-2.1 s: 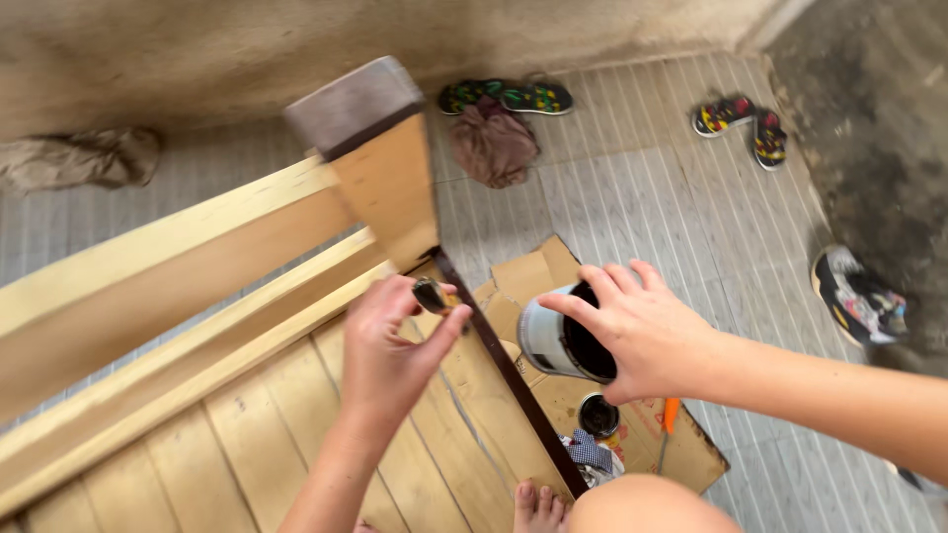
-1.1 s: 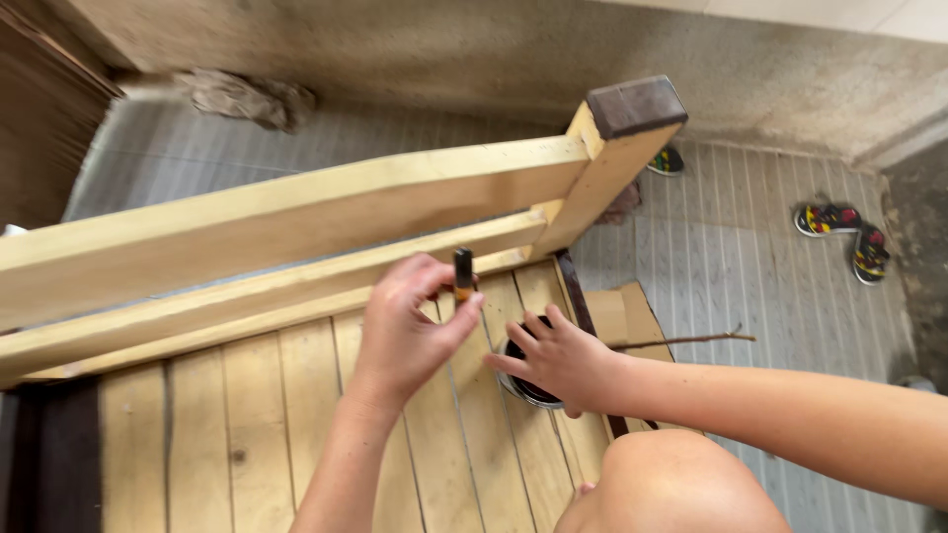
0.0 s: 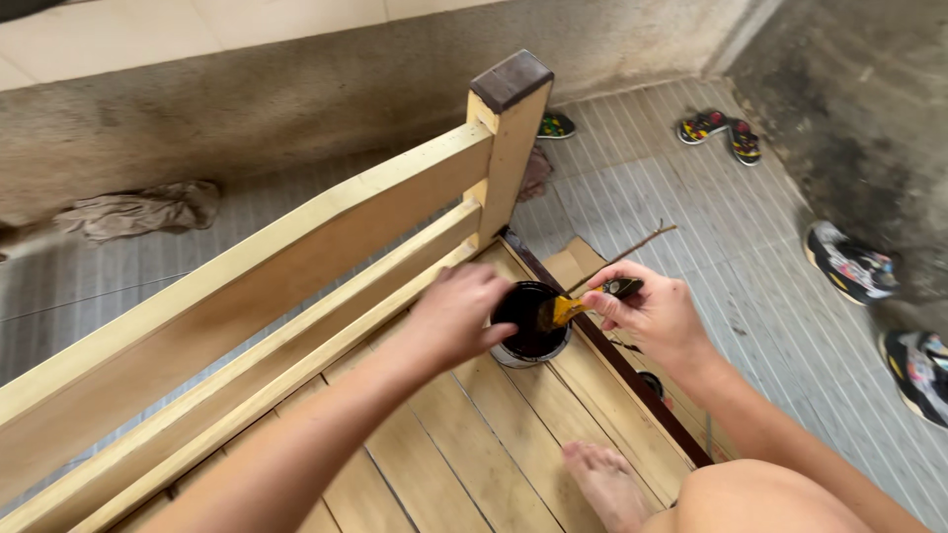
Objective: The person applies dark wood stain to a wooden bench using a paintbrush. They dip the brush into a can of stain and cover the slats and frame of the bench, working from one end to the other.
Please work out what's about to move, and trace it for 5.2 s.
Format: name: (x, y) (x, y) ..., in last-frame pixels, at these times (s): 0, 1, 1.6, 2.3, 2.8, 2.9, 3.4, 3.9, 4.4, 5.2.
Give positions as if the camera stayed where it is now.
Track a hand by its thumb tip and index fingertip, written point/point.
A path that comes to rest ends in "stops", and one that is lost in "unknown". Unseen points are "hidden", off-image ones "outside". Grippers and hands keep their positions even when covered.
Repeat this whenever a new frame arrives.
can of dark wood stain: (527, 323) (542, 321) (530, 340) (471, 369) (451, 390) (451, 391) (451, 391) (436, 387) (431, 392) (403, 404)
yellow and black paintbrush: (579, 305) (585, 321) (591, 332) (530, 353) (507, 372) (513, 368) (529, 362) (500, 391) (529, 355) (580, 325)
left hand: (509, 335)/(507, 290) (535, 376)/(509, 286) (538, 381)/(498, 308) (498, 407)/(433, 348) (487, 431)/(410, 371) (487, 433)/(411, 370) (486, 427)/(416, 369) (477, 421)/(403, 369) (476, 425)/(403, 370) (415, 442)/(344, 363)
right hand: (588, 298)/(591, 289) (594, 319)/(598, 314) (608, 326)/(607, 321) (542, 347)/(543, 342) (511, 373)/(520, 356) (515, 370)/(524, 354) (542, 352)/(548, 349) (535, 419)/(510, 397) (554, 358)/(548, 338) (650, 315)/(626, 315)

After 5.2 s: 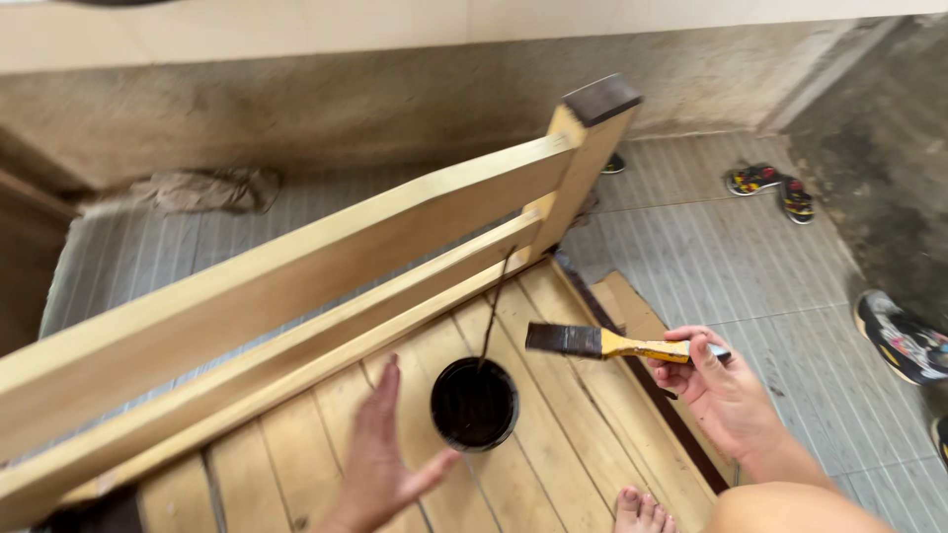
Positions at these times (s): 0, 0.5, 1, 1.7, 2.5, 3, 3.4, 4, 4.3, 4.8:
yellow and black paintbrush: (624, 346) (619, 229) (609, 230) (595, 250) (608, 264) (670, 213) (641, 227) (615, 248) (598, 248) (641, 230)
left hand: (454, 453)/(391, 366) (493, 229)/(497, 166) (505, 187)/(503, 178) (500, 188)/(511, 172) (496, 190)/(513, 171) (497, 190)/(516, 169) (496, 190)/(516, 171) (495, 187)/(515, 168) stops
right hand: (701, 340)/(673, 339) (637, 248)/(656, 242) (618, 261)/(627, 254) (614, 276)/(614, 268) (620, 275)/(616, 262) (727, 257)/(699, 230) (677, 279)/(654, 254) (644, 277)/(626, 259) (629, 274)/(613, 257) (665, 272)/(647, 252)

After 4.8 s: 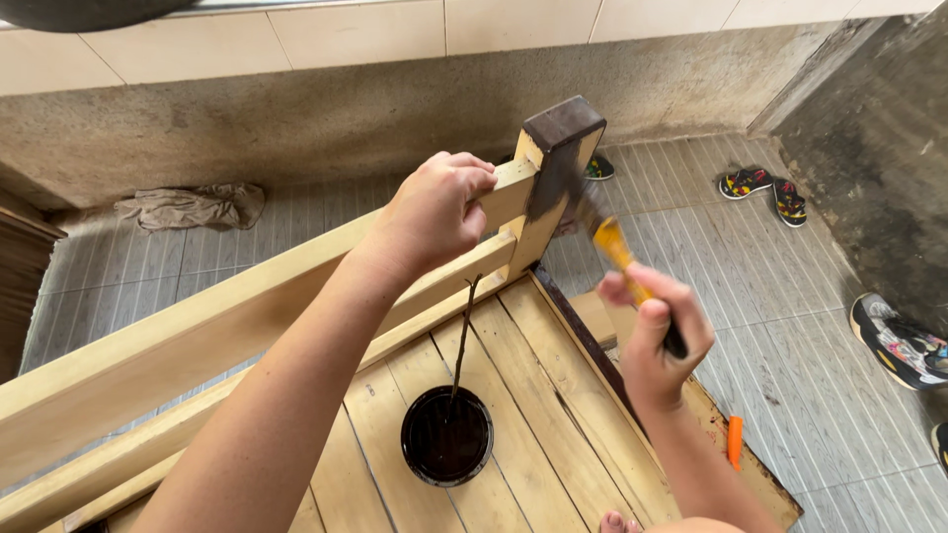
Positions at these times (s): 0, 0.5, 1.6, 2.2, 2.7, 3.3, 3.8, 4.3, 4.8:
yellow and black paintbrush: (619, 255) (631, 211) (630, 221) (644, 228) (610, 226) (527, 408) (508, 402) (514, 377) (509, 410)
left hand: (471, 206)/(492, 188) (469, 209)/(491, 188) (469, 212)/(488, 192) (471, 212)/(490, 191) (471, 209)/(488, 189) (494, 238)/(512, 216) (411, 385)/(418, 375) (408, 387)/(426, 368) (405, 378)/(428, 359)
right hand: (642, 298)/(626, 275) (690, 214)/(670, 214) (647, 252)/(643, 236) (655, 263)/(652, 250) (621, 257)/(620, 241) (529, 404)/(528, 398) (499, 408)/(504, 400) (507, 389)/(514, 376) (532, 437)/(507, 419)

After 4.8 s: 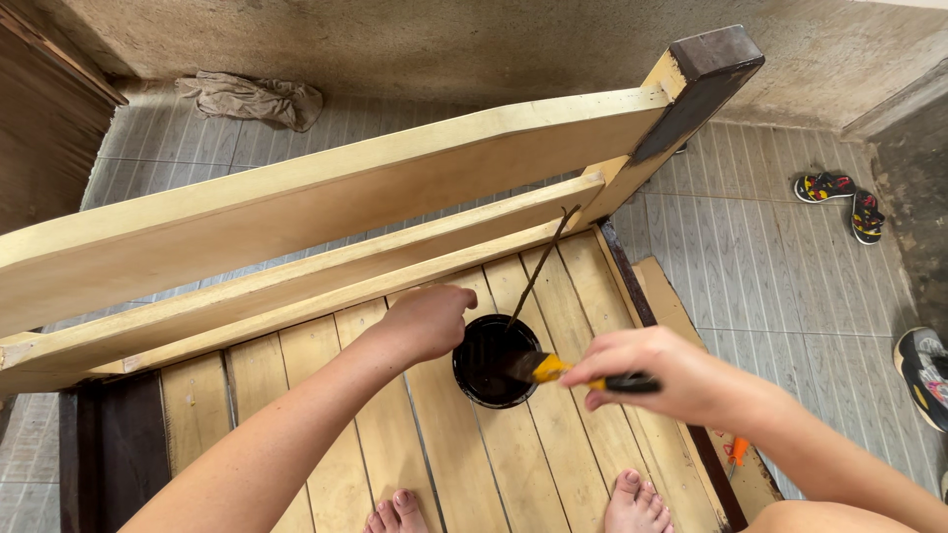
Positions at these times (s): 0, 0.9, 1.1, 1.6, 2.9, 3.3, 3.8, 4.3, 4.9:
yellow and black paintbrush: (567, 373) (720, 237) (723, 196) (671, 243) (691, 194) (729, 166) (699, 199) (743, 179) (695, 199)
left hand: (447, 321)/(471, 306) (599, 103)/(614, 53) (599, 100)/(588, 74) (585, 106)/(579, 91) (572, 117)/(582, 100) (570, 117)/(583, 99) stops
right hand: (589, 405)/(565, 382) (766, 257)/(750, 244) (760, 213)/(750, 203) (696, 251)/(686, 247) (707, 215)/(700, 212) (757, 181)/(752, 176) (704, 221)/(708, 210) (737, 221)/(752, 209) (696, 225)/(705, 214)

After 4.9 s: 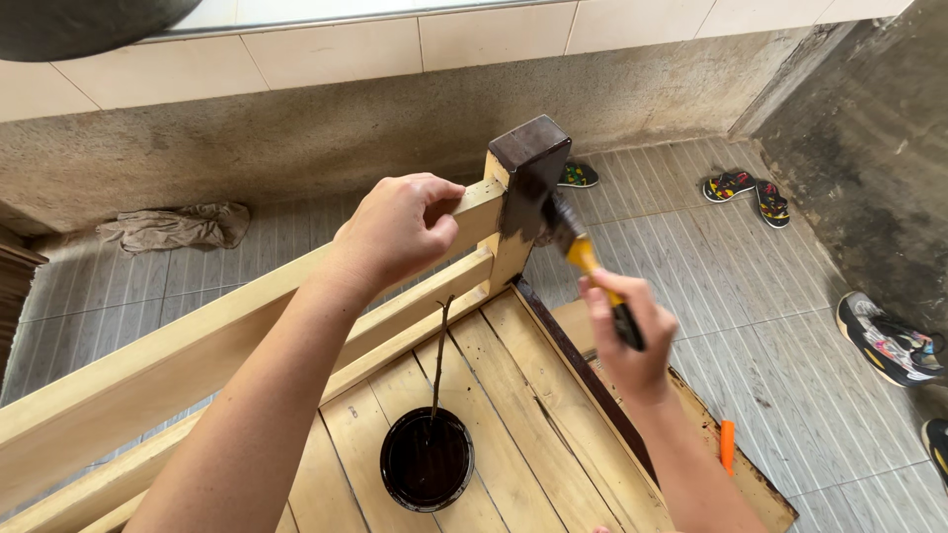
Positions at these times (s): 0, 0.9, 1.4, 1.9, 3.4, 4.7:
yellow and black paintbrush: (588, 262) (584, 251) (572, 278) (669, 181) (548, 286) (555, 290)
right hand: (595, 285)/(600, 274) (588, 282)/(591, 268) (585, 294)/(582, 283) (716, 192)/(704, 183) (560, 305)/(561, 294) (567, 298)/(571, 294)

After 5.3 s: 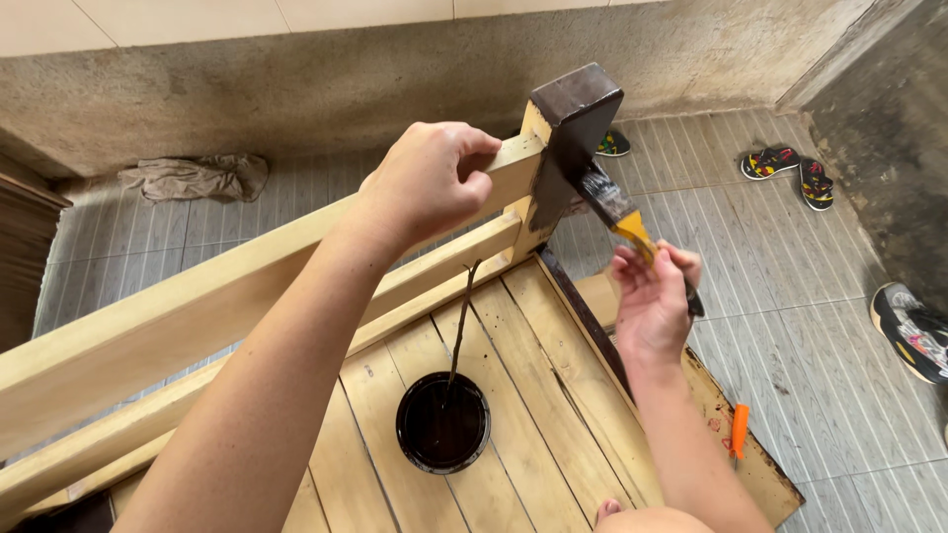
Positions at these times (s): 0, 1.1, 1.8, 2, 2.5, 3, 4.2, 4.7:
yellow and black paintbrush: (638, 237) (579, 267) (613, 255) (558, 275) (594, 241) (573, 298) (614, 237) (576, 291)
left hand: (472, 176)/(494, 152) (472, 184)/(491, 155) (478, 185)/(495, 158) (482, 184)/(497, 159) stops
right hand: (659, 255)/(658, 254) (598, 272)/(600, 274) (621, 266)/(637, 276) (561, 280)/(577, 288) (610, 242)/(624, 252) (590, 282)/(589, 299) (651, 247)/(621, 233) (583, 294)/(577, 280)

